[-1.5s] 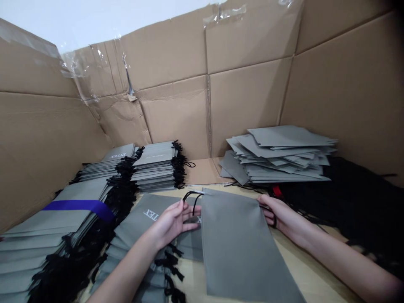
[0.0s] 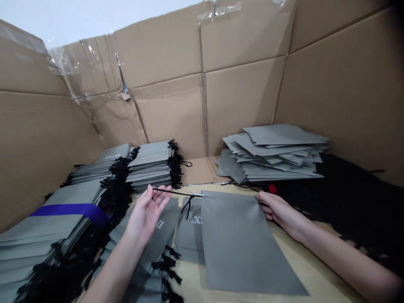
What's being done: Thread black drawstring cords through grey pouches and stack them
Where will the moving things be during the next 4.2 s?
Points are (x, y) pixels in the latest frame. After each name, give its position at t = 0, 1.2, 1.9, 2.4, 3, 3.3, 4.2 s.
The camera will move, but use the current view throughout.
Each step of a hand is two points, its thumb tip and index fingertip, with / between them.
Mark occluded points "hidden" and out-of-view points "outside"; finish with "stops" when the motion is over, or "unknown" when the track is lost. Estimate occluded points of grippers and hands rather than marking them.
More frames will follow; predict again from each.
grey fabric pouch: (241, 242) (244, 252) (246, 251) (244, 264) (264, 280) (252, 263) (263, 270)
black drawstring cord: (172, 192) (193, 214) (187, 214) (181, 242) hidden hidden (257, 212)
long metal threading needle: (198, 195) (196, 205) (194, 207) (187, 226) (219, 210) (240, 199) (249, 204)
left hand: (153, 186)/(157, 190) (191, 208)/(193, 206) (182, 203)/(181, 203) (185, 203)/(189, 196) (219, 267)/(218, 236) (207, 233)/(206, 236) (210, 232)/(204, 253)
right hand: (254, 195)/(261, 202) (250, 198)/(257, 204) (251, 199)/(263, 203) (245, 202)/(254, 207) (241, 200)/(238, 202) (243, 198)/(237, 204) (250, 194)/(245, 205)

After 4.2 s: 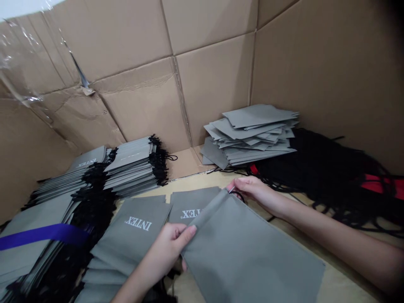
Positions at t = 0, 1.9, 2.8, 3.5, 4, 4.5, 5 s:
grey fabric pouch: (249, 252) (202, 257) (184, 260) (190, 262) (194, 267) (197, 267) (194, 269)
black drawstring cord: (239, 196) (220, 190) (204, 203) (214, 209) (216, 211) (219, 205) (218, 207)
long metal threading needle: (232, 189) (267, 168) (238, 172) (206, 185) stops
left hand: (196, 226)/(194, 248) (158, 226)/(143, 250) (147, 225)/(134, 235) (152, 220)/(144, 233) (155, 222)/(143, 237) (155, 227)/(141, 239) (153, 227)/(141, 240)
right hand: (232, 179)/(228, 191) (302, 143)/(314, 146) (266, 151)/(263, 160) (223, 221)/(228, 222) (226, 209)/(228, 212) (238, 197)/(236, 200) (231, 203)/(226, 194)

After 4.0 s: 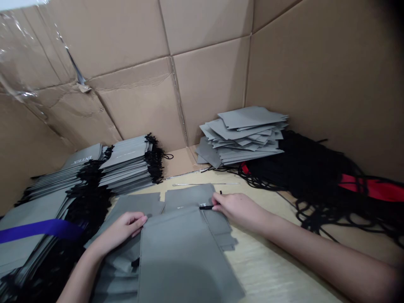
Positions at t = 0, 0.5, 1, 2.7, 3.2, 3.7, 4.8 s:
grey fabric pouch: (184, 259) (188, 259) (185, 261) (174, 254) (187, 246) (195, 231) (217, 234)
black drawstring cord: (207, 207) (211, 202) (209, 203) (202, 205) (215, 205) (218, 191) (213, 212)
left hand: (149, 217)/(136, 231) (148, 222)/(135, 234) (147, 222)/(135, 234) (138, 217)/(133, 221) (215, 210)/(211, 215) (210, 195)/(210, 210) (212, 217)/(213, 219)
right hand: (216, 205)/(218, 209) (229, 194)/(227, 198) (222, 200)/(217, 192) (216, 200)/(214, 204) (230, 191)/(221, 197) (236, 179)/(231, 186) (216, 196)/(215, 207)

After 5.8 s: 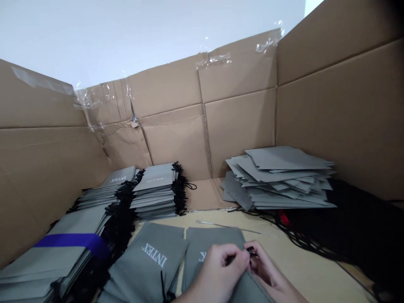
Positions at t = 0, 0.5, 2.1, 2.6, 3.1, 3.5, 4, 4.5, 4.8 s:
grey fabric pouch: (247, 291) (250, 291) outside outside outside outside outside outside outside
black drawstring cord: (248, 252) (245, 254) hidden hidden (252, 295) (236, 257) (230, 253) stops
left hand: (248, 250)/(247, 273) (246, 252)/(243, 259) unknown
right hand: (249, 264)/(239, 251) (247, 261)/(247, 264) (252, 283)/(238, 281) outside outside (239, 255)/(243, 259) (236, 257)/(236, 260) (235, 255)/(235, 257) (237, 256)/(237, 261)

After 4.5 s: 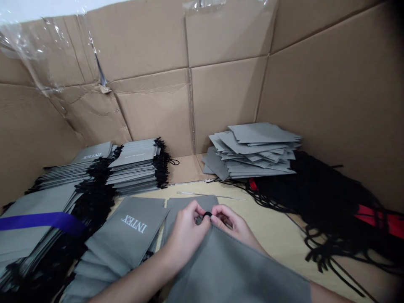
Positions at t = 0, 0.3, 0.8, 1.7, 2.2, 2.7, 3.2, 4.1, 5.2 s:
grey fabric pouch: (229, 271) (230, 273) (233, 273) (231, 279) stops
black drawstring cord: (207, 215) (208, 216) (212, 219) (216, 225) (214, 223) (212, 221) (214, 221) (215, 222) (218, 222)
left hand: (208, 217)/(205, 218) (205, 217)/(206, 218) (212, 221)/(210, 223) (216, 227)/(216, 224) (217, 226)/(212, 222) (216, 223)/(212, 219) (216, 223)/(210, 222) (220, 226)/(211, 230) (217, 226)/(221, 223)
right hand: (211, 216)/(211, 217) (212, 217)/(212, 221) (215, 215)/(219, 224) (216, 218)/(217, 224) (216, 218)/(221, 231) (214, 220)/(219, 229) (219, 210)/(220, 225) (215, 213)/(224, 229) (219, 203)/(223, 224)

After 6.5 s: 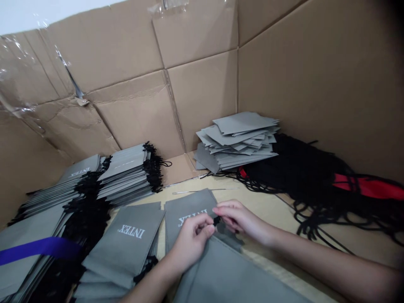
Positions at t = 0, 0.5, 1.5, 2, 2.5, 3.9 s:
grey fabric pouch: (230, 275) (231, 280) (226, 267) (217, 255) (238, 265) (247, 275)
black drawstring cord: (217, 221) (215, 227) (220, 229) (215, 220) (216, 216) (220, 220)
left hand: (217, 227)/(214, 233) (220, 229)/(212, 240) (220, 222)/(222, 239) (215, 218)/(214, 228) (219, 219)/(212, 229) (220, 224)/(211, 234)
right hand: (213, 208)/(231, 222) (214, 231)/(219, 235) (212, 216)/(222, 235) (209, 207)/(220, 219) (216, 204)/(226, 213) (214, 208)/(223, 215)

